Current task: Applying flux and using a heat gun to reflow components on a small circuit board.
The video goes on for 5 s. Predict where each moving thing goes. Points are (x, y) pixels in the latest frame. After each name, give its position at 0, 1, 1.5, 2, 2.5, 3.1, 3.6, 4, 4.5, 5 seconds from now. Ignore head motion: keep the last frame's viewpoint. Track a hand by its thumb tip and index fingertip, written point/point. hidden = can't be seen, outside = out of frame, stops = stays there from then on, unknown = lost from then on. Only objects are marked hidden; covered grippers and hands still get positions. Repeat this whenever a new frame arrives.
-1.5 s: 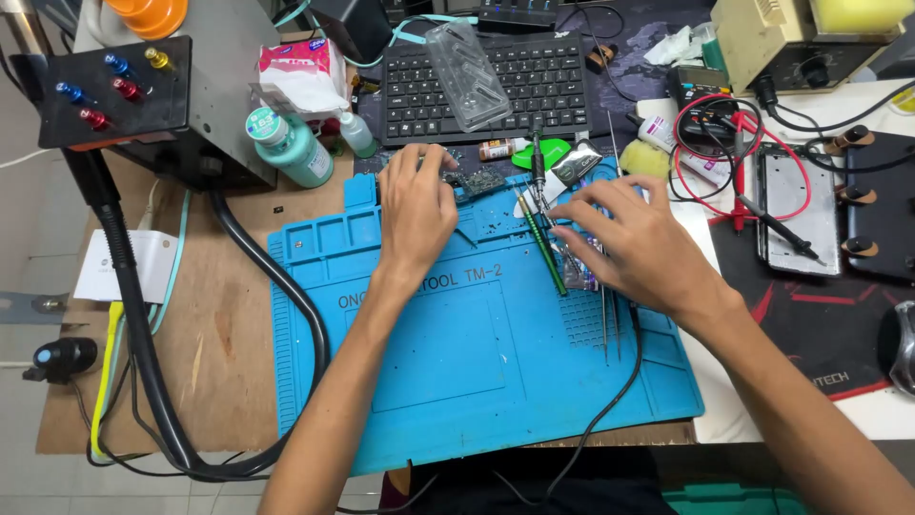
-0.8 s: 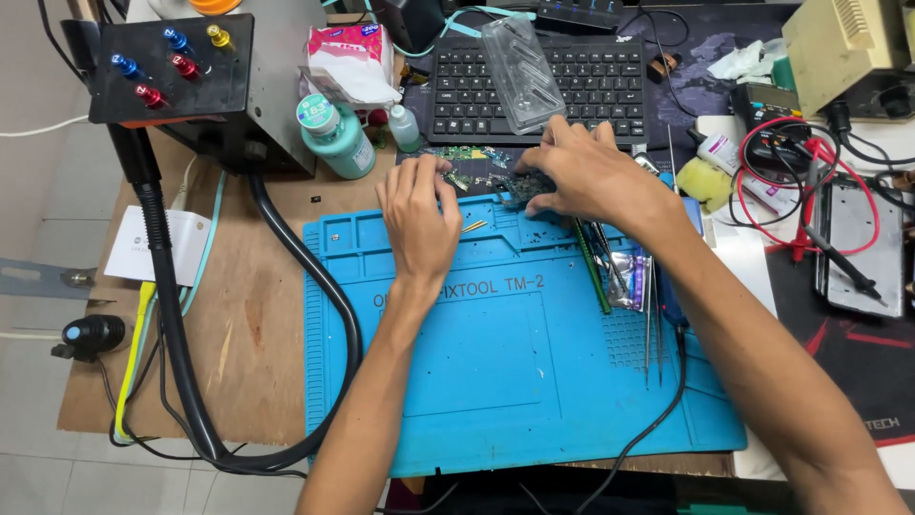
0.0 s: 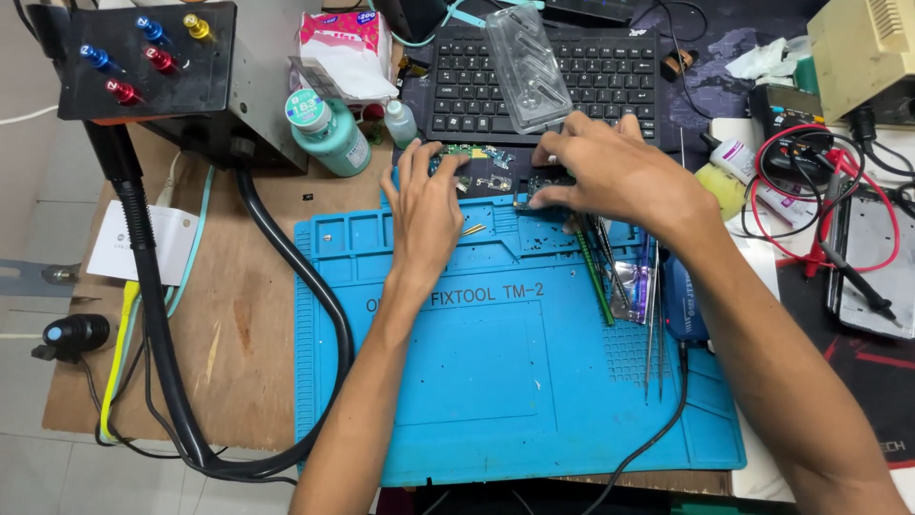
small blue circuit board: hidden hidden (437, 167) (442, 173) (486, 178) (488, 177) (488, 179) (486, 177) (404, 176) (474, 185)
left hand: (444, 183)/(464, 162) (370, 178)/(395, 157) (362, 176)/(377, 158) (411, 171)/(425, 155) (468, 174)/(478, 168) (474, 186)/(481, 172) (475, 186)/(476, 161) (477, 181)/(478, 163) (378, 158)/(391, 151) (477, 189)/(479, 177)
right hand: (537, 212)/(546, 166) (491, 172)/(478, 158) (438, 183)/(431, 151) (453, 171)/(453, 161) (498, 171)/(498, 163) (495, 181)/(494, 169) (497, 178)/(490, 166) (496, 189)/(491, 173) (457, 168)/(452, 174) (492, 180)/(487, 185)

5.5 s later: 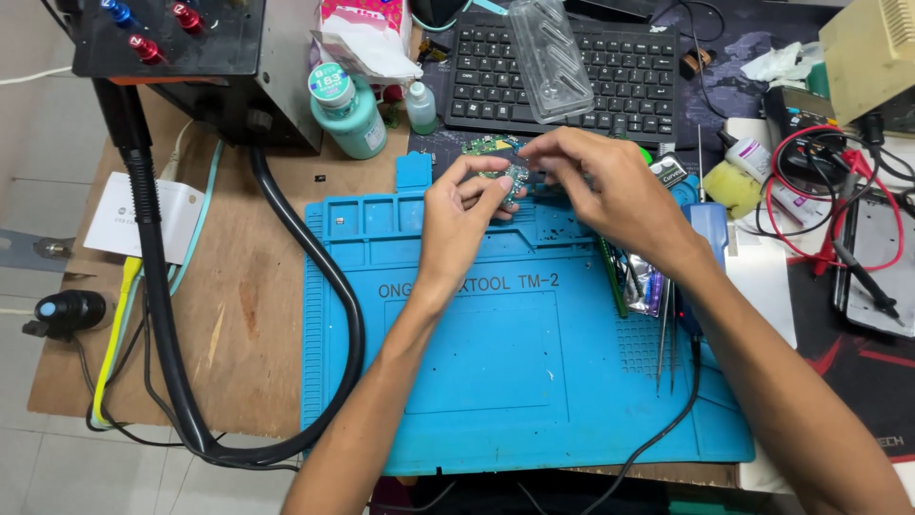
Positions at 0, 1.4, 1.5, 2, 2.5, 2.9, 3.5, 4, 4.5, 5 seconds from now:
small blue circuit board: (515, 183) (535, 190) (543, 198) (540, 192) (471, 176) (406, 161) (289, 134) (295, 136) (275, 148) (255, 159)
black PCB holder plate: (167, 29) (167, 29) (167, 29) (167, 29) (167, 29) (167, 29) (177, 28) (167, 11) (176, 15) (303, 42)
blue magnetic pin: (117, 11) (117, 11) (117, 11) (117, 11) (117, 11) (117, 11) (120, 19) (105, 2) (118, 9) (245, 32)
blue magnetic pin: outside outside outside outside outside outside outside outside outside (310, 3)
red magnetic pin: (144, 49) (144, 49) (144, 49) (144, 49) (144, 49) (144, 49) (153, 59) (146, 47) (152, 52) (276, 85)
red magnetic pin: (187, 17) (187, 17) (187, 17) (187, 17) (187, 17) (187, 17) (192, 26) (183, 12) (193, 17) (327, 53)
left hand: (509, 180)/(509, 165) (528, 190)/(530, 162) (543, 197)/(542, 174) (535, 199)/(537, 188) (355, 140)/(335, 110) (239, 120)/(150, 83) (264, 127)/(179, 89) (277, 138)/(175, 86) (281, 135)/(182, 91) (261, 174)/(206, 133)
right hand: (544, 160)/(523, 158) (560, 191)/(554, 146) (590, 155)/(580, 130) (572, 175)/(564, 172) (412, 148)/(425, 115) (189, 86)/outside (222, 109)/outside (219, 89)/outside (232, 97)/outside (351, 141)/outside

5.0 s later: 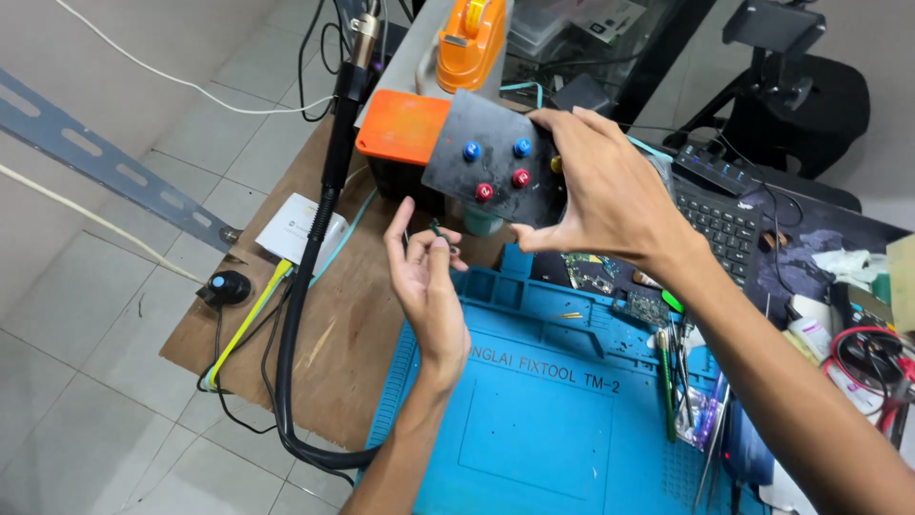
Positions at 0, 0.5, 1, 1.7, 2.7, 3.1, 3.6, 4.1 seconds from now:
small blue circuit board: (436, 229) (554, 310) (573, 335) (592, 365) (594, 363) (588, 358) (576, 349) (573, 345)
black PCB holder plate: (499, 163) (571, 349) (575, 355) (576, 359) (561, 350) stops
blue magnetic pin: (470, 152) (544, 336) hidden hidden (538, 339) stops
blue magnetic pin: (522, 147) (583, 338) hidden hidden (588, 341) (588, 341) hidden hidden
red magnetic pin: (483, 192) (558, 371) (556, 373) hidden (563, 374) stops
red magnetic pin: (520, 179) (582, 357) (575, 360) hidden hidden hidden (577, 357) (577, 357)
left hand: (439, 241)/(408, 201) (556, 316)/(564, 293) (576, 341)/(590, 333) (593, 350)/(602, 337) (626, 289)/(635, 269) (540, 252)/(546, 244) (520, 245)/(526, 239) (507, 258)/(514, 254)
right hand: (514, 239)/(533, 120) (587, 404)/(587, 312) (573, 403)/(584, 318) (591, 377)/(600, 336) (590, 383)/(602, 348) (584, 377)/(596, 343) (574, 366)/(583, 330) (572, 360)/(582, 326)

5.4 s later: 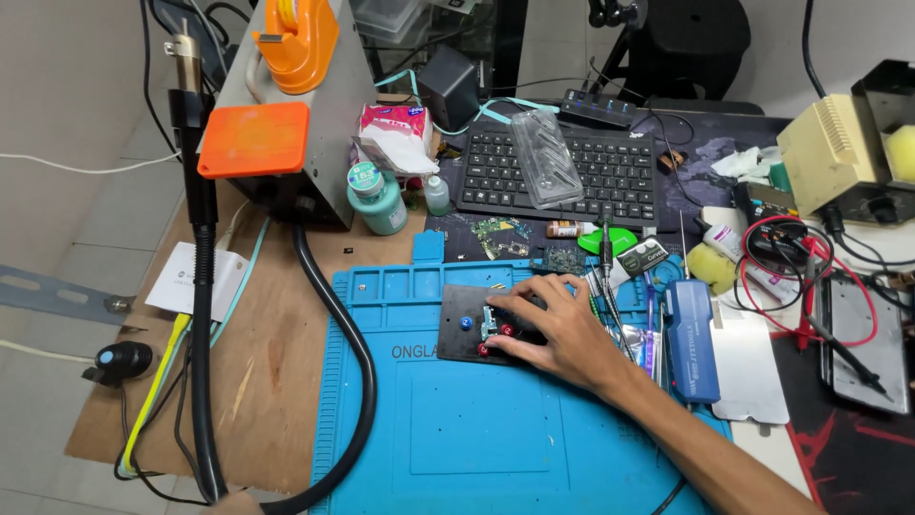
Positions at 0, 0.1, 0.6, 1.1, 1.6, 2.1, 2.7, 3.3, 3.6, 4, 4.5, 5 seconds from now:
left hand: (349, 229)/(389, 209) (345, 248)/(387, 228) (457, 337)/(463, 324) (468, 322)/(465, 322) (469, 311)/(473, 315) stops
right hand: (489, 342)/(490, 303) (489, 342)/(490, 304) (488, 341)/(488, 303) (486, 341)/(486, 305) (485, 340)/(487, 305) (485, 338)/(488, 302) (510, 333)/(499, 305) (497, 330)/(494, 304) (497, 333)/(496, 309) (491, 346)/(500, 326) (493, 339)/(494, 322) (480, 359)/(481, 306)

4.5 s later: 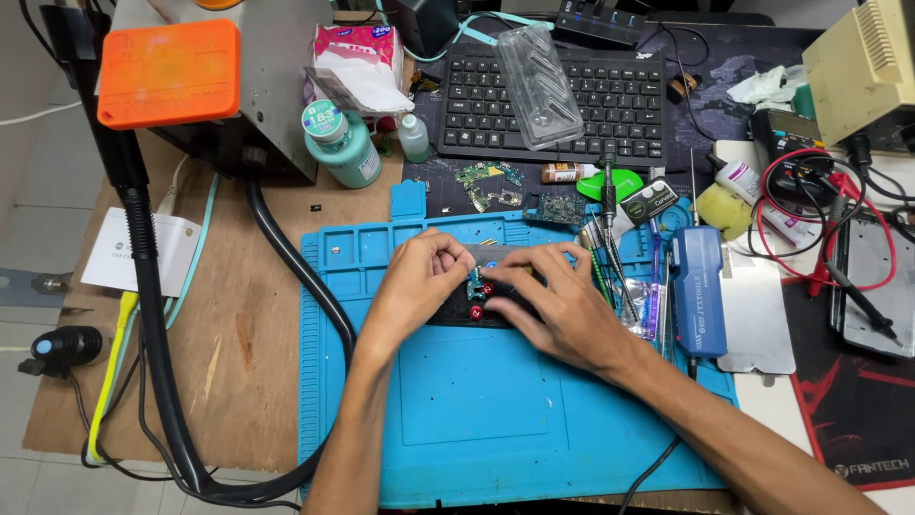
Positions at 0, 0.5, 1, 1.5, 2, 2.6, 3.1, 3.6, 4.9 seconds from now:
right hand: (489, 300)/(490, 281) (476, 321)/(475, 263) (477, 307)/(476, 262) (481, 309)/(482, 260) (484, 304)/(481, 262) (484, 305)/(481, 263) (484, 305)/(482, 265) (485, 304)/(483, 266) (489, 256)/(486, 250)

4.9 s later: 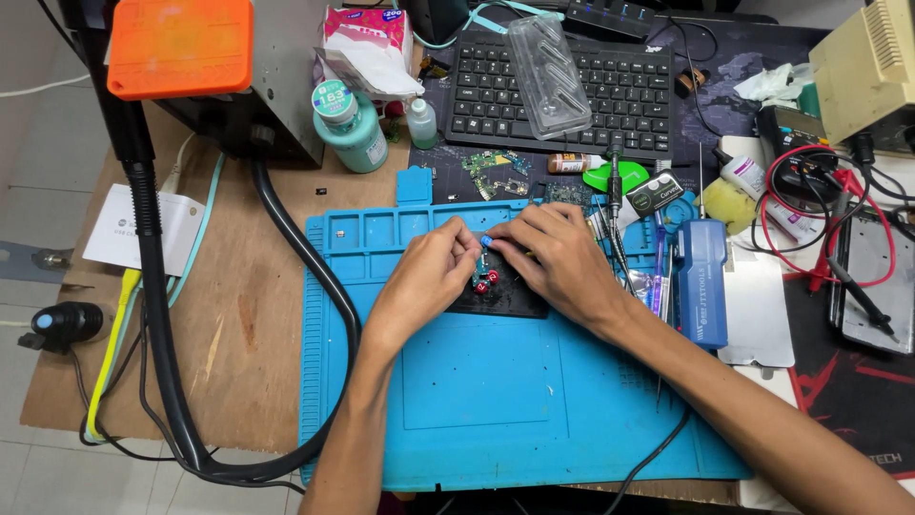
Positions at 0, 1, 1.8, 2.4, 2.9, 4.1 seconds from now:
left hand: (474, 251)/(477, 255) (476, 251)/(477, 256) (472, 248)/(484, 237) (471, 247)/(483, 244) (484, 279)/(482, 249) (479, 300)/(485, 242)
right hand: (495, 243)/(492, 237) (493, 259)/(493, 250) (494, 256)/(495, 251) (494, 255)/(495, 252) (497, 253)/(494, 245) (499, 280)/(495, 243)

